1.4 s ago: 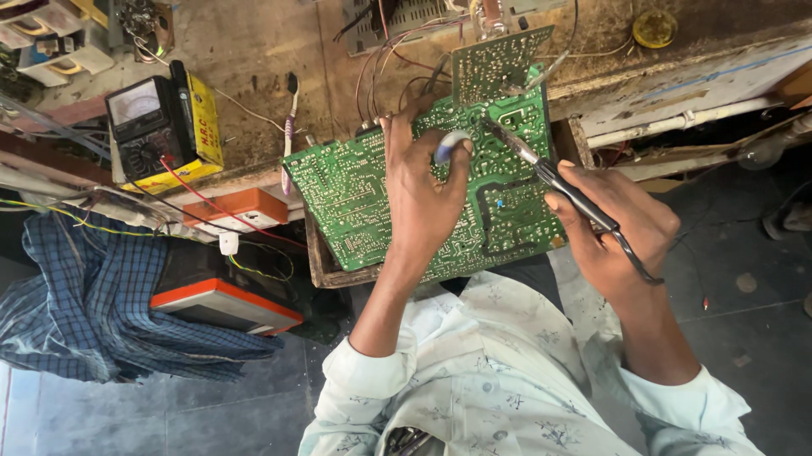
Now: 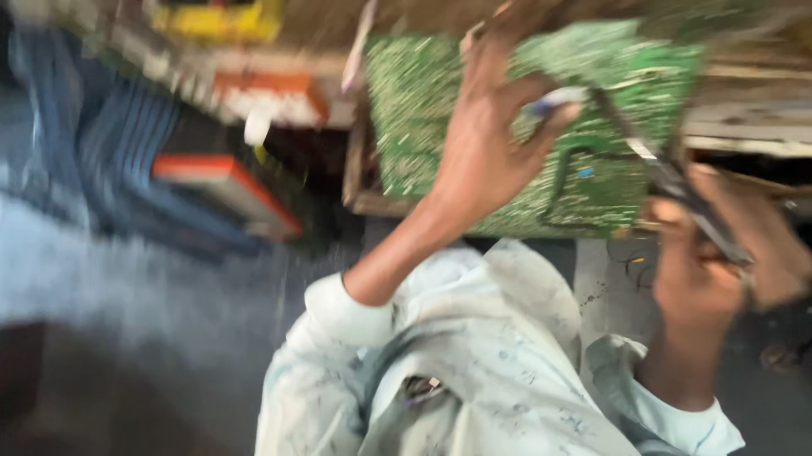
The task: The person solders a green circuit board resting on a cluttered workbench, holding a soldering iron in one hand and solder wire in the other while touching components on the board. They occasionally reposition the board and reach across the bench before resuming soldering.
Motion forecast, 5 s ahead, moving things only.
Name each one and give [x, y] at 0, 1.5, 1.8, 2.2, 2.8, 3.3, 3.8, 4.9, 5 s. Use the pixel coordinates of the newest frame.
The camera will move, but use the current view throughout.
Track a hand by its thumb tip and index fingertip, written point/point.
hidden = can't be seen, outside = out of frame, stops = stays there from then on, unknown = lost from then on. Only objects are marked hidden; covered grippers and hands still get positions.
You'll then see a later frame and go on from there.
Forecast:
black-handled soldering iron: [666, 175] [693, 213] [696, 184] [673, 177] [664, 170] [671, 167] [668, 166] [656, 166] [655, 166]
small coil of solder wire: [557, 100] [502, 147] [570, 102] [562, 98] stops
left hand: [574, 110]/[552, 96] [514, 157]/[509, 146] [583, 105]/[579, 104] [575, 105]/[576, 103] [576, 103]/[570, 103] [579, 100]/[577, 90] stops
right hand: [671, 213]/[703, 183] [698, 244]/[728, 223] [697, 207]/[716, 191] [676, 196]/[696, 177] [666, 193]/[688, 176] [669, 189]/[699, 167] [655, 188]/[696, 162] [634, 190]/[683, 160] [633, 188]/[683, 161]

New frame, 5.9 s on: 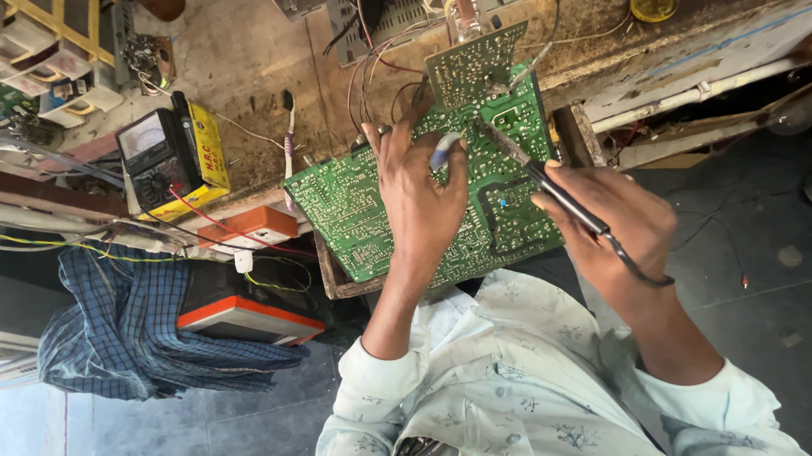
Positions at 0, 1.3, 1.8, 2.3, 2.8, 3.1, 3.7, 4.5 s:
black-handled soldering iron: [539, 174] [558, 171] [558, 171] [560, 172] [570, 180] [564, 204] [549, 255] [464, 269]
small coil of solder wire: [444, 148] [451, 157] [453, 158] [454, 157] [452, 162] [376, 248] [343, 357] [414, 318]
large green circuit board: [425, 193] [428, 194] [428, 195] [428, 196] [447, 189] [500, 194] stops
left hand: [454, 151]/[452, 144] [466, 157]/[455, 158] [469, 158]/[459, 156] [472, 158]/[459, 157] [468, 165]/[457, 158] [389, 257]/[377, 243] [348, 355]/[340, 354] [433, 317]/[420, 312]
right hand: [538, 199]/[553, 162] [560, 193]/[580, 158] [561, 194]/[580, 158] [563, 194]/[583, 160] [581, 204]/[601, 169] [590, 246]/[593, 224] [557, 283]/[555, 261] [469, 305]/[465, 287]

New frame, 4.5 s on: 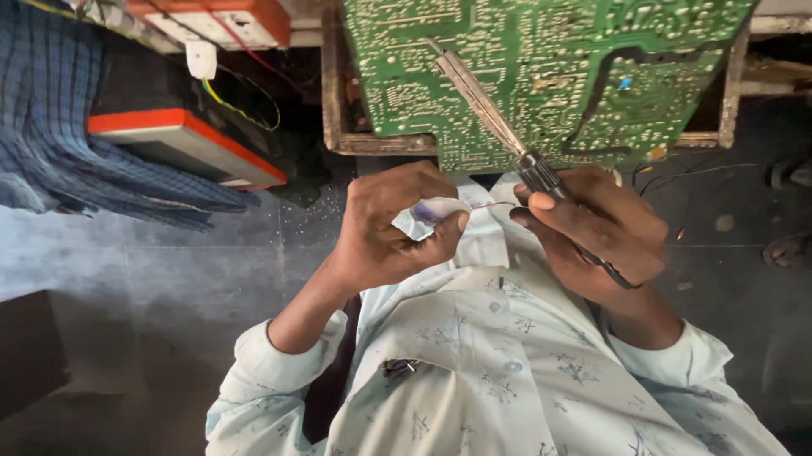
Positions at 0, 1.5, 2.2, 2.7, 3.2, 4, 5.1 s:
black-handled soldering iron: [533, 168] outside outside outside outside [796, 39] [776, 53]
small coil of solder wire: [439, 210] hidden hidden outside outside outside outside
large green circuit board: [539, 70] [539, 70] [539, 70] [539, 70] [484, 45] [486, 42] [485, 51]
right hand: [513, 212]/[538, 194] outside outside outside outside outside [799, 89]/outside

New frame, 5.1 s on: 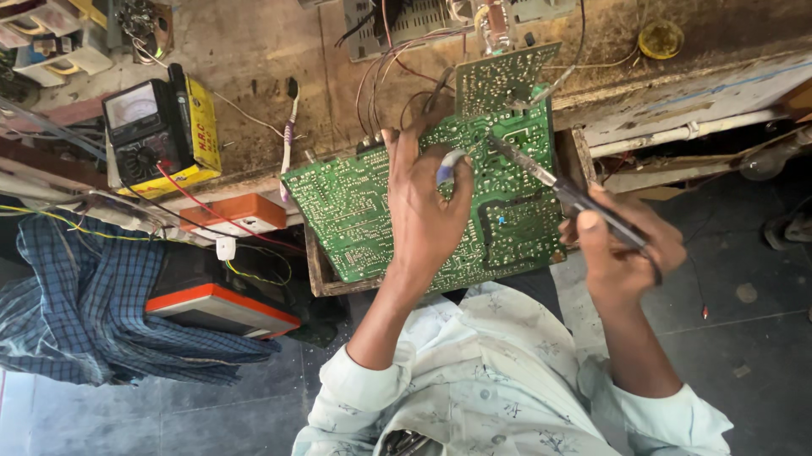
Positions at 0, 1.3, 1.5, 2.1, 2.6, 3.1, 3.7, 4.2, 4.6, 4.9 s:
black-handled soldering iron: [567, 191] [553, 207] [560, 201] [551, 206] [548, 209] [566, 203] [556, 211] [545, 212] [555, 207] [581, 188]
small coil of solder wire: [449, 166] [450, 173] [449, 174] [452, 172] [454, 172] [459, 173] [458, 165] [460, 161] [463, 163] [468, 168]
left hand: [460, 164]/[457, 158] [461, 169]/[457, 173] [463, 169]/[457, 169] [464, 169]/[459, 168] [467, 169]/[459, 172] [471, 171]/[465, 173] [471, 165]/[463, 158] [475, 162]/[467, 156] [477, 161]/[468, 160] [483, 164]/[475, 165]
right hand: [588, 210]/[594, 190] [563, 229]/[576, 197] [570, 220]/[579, 190] [557, 225]/[572, 200] [558, 229]/[570, 208] [580, 222]/[595, 197] [569, 231]/[577, 208] [545, 234]/[569, 228] [553, 227]/[577, 205] [590, 205]/[609, 174]

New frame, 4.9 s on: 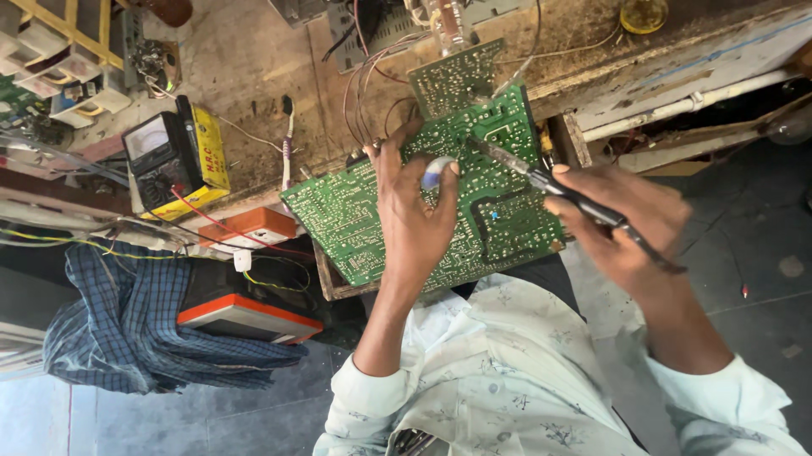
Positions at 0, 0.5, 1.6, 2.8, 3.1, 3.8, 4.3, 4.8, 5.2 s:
black-handled soldering iron: [542, 181] [549, 172] [516, 287] [531, 205] [516, 198] [515, 192] [501, 206] [502, 210] [496, 211]
small coil of solder wire: [436, 171] [435, 162] hidden [398, 171] [397, 170] [399, 168] [401, 174] [402, 181] [403, 180]
large green circuit board: [421, 203] [421, 199] [460, 234] [416, 209] [410, 210] [409, 208] [409, 211] [406, 214] [403, 213]
left hand: [450, 166]/[444, 167] [451, 161]/[445, 159] [338, 377]/[330, 367] [413, 171]/[413, 169] [412, 170]/[413, 169] [413, 167]/[414, 163] [413, 173]/[413, 167] [417, 176]/[413, 175] [417, 174]/[411, 174]
right hand: [553, 197]/[565, 166] [566, 187]/[575, 162] [536, 276]/[539, 270] [545, 223]/[561, 201] [532, 213]/[541, 194] [529, 209]/[539, 185] [514, 231]/[523, 204] [511, 230]/[524, 204] [501, 233]/[515, 205]

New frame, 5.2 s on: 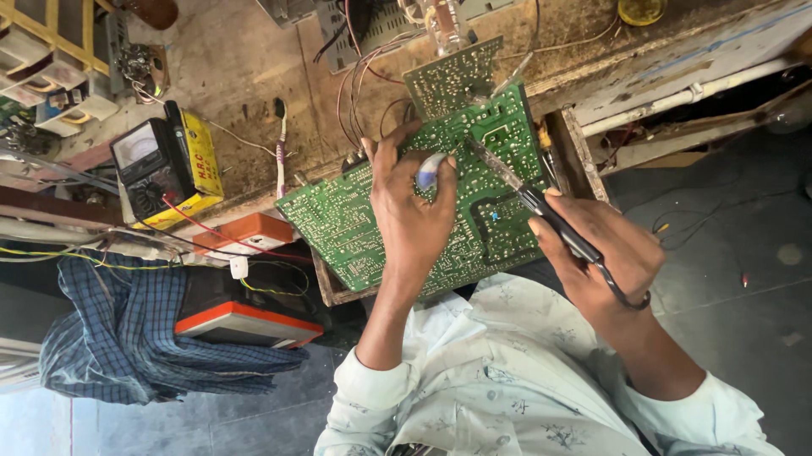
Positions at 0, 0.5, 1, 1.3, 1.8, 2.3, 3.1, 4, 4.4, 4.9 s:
black-handled soldering iron: [532, 198] [539, 191] [527, 198] [553, 179] [552, 182] [544, 187] [553, 172] [516, 192] [517, 186] [553, 178]
small coil of solder wire: [430, 170] [433, 169] [435, 168] [437, 167] [440, 165] [443, 160] [441, 149] [443, 141] [442, 143] [446, 156]
left hand: [445, 163]/[439, 163] [449, 161]/[441, 161] [452, 161]/[443, 159] [454, 161]/[444, 161] [459, 158]/[448, 157] [461, 154]/[451, 152] [461, 146]/[449, 140] [460, 141]/[446, 129] [458, 143]/[446, 130] [464, 154]/[454, 152]
right hand: [536, 220]/[552, 191] [546, 212]/[562, 178] [526, 226]/[546, 189] [559, 206]/[570, 162] [552, 199]/[577, 171] [537, 211]/[563, 173] [545, 185]/[580, 161] [492, 211]/[519, 181] [493, 211]/[520, 176] [556, 202]/[571, 163]

